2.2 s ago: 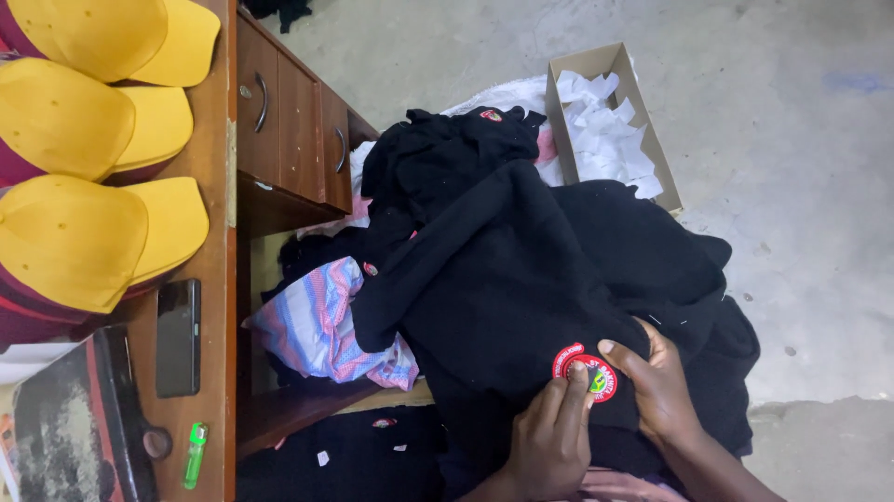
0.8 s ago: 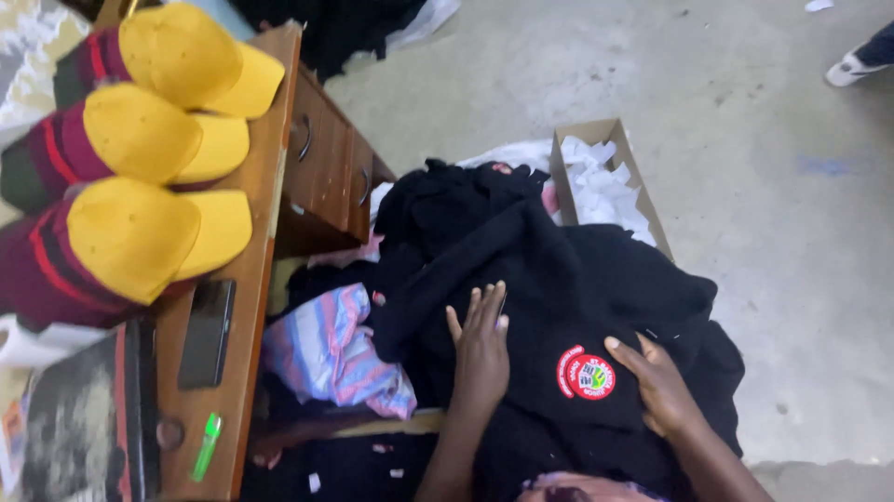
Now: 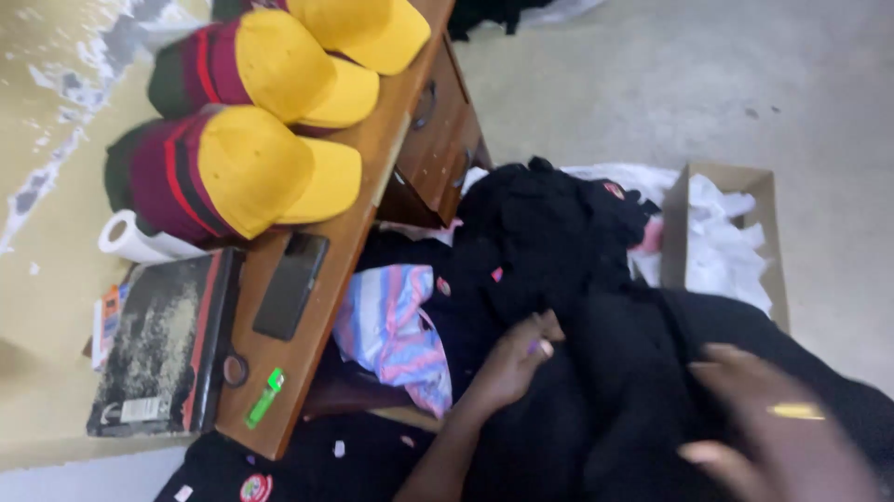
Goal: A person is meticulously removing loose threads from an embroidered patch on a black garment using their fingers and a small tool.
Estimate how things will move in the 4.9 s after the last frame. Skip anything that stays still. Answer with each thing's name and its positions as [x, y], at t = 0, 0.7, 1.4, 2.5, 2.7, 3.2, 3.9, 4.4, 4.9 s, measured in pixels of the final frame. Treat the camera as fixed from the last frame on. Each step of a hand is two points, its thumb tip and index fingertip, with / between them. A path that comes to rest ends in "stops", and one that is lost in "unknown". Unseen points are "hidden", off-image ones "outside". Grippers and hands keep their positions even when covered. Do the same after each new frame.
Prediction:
black sweater with red patch: [517, 272] [522, 271] [560, 239] [590, 312] [610, 368] [658, 412] [665, 463] [699, 486] [707, 480]
small purple thread snips: [542, 346] [498, 305] [555, 296] [707, 498] hidden hidden hidden outside outside
left hand: [548, 348]/[559, 329] [501, 306]/[502, 312] [564, 269]/[558, 278] [699, 488]/[712, 482] outside [554, 393]/[566, 368] outside outside outside/[638, 494]
right hand: [694, 452]/[705, 373] [643, 410]/[605, 384] [618, 416]/[608, 373] [774, 418]/[692, 376] [776, 457]/[788, 469] [792, 478]/[826, 469] outside/[810, 464] outside outside

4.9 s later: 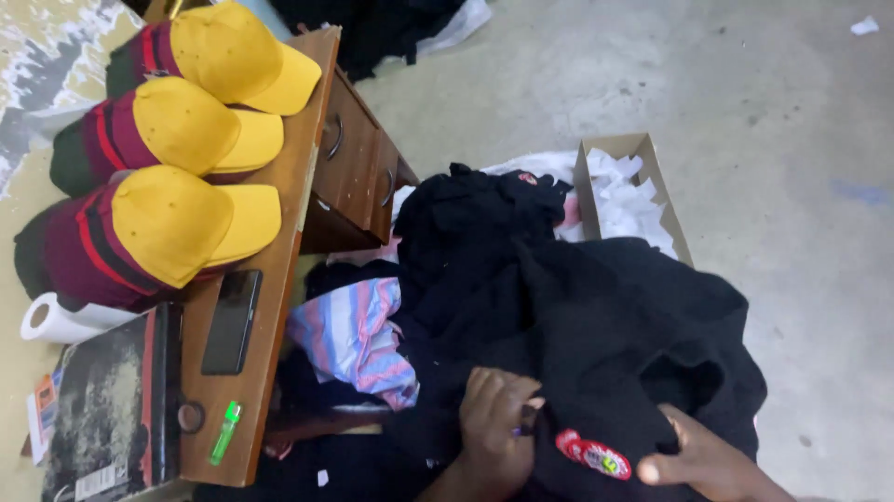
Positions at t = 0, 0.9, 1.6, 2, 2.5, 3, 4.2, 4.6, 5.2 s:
black sweater with red patch: [608, 376] [579, 362] [583, 373] [590, 374] stops
small purple thread snips: [527, 423] [590, 421] [566, 387] [578, 406] [586, 405] [593, 396] [588, 392] stops
left hand: [534, 400]/[538, 388] [577, 417]/[606, 387] [571, 397]/[555, 354] [583, 414]/[568, 381] [593, 412]/[576, 380] [595, 406]/[587, 377] [587, 402]/[577, 376] stops
right hand: [640, 463]/[609, 417] [605, 375]/[613, 375] [608, 388]/[605, 373] [639, 388]/[647, 366] [633, 380]/[622, 365] [635, 381]/[627, 371] [647, 401]/[632, 384] stops

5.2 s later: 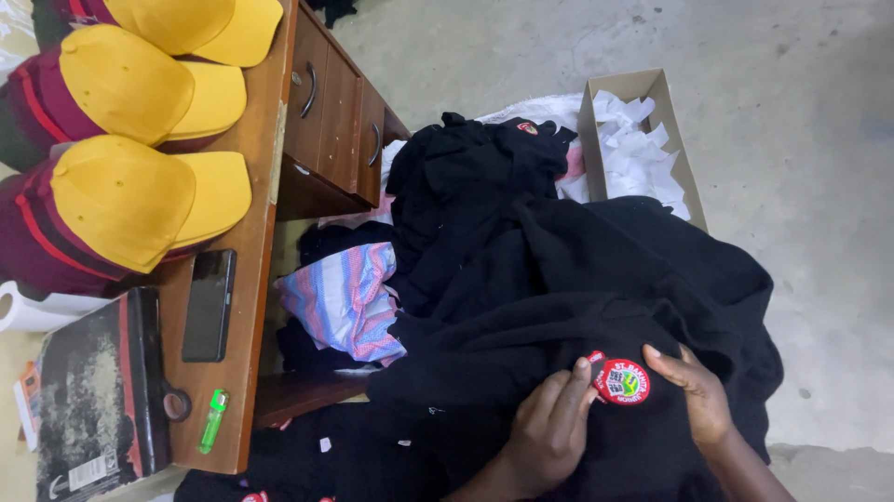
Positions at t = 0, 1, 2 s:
left hand: [592, 393]/[582, 364] [573, 389]/[577, 366] [573, 385]/[570, 355]

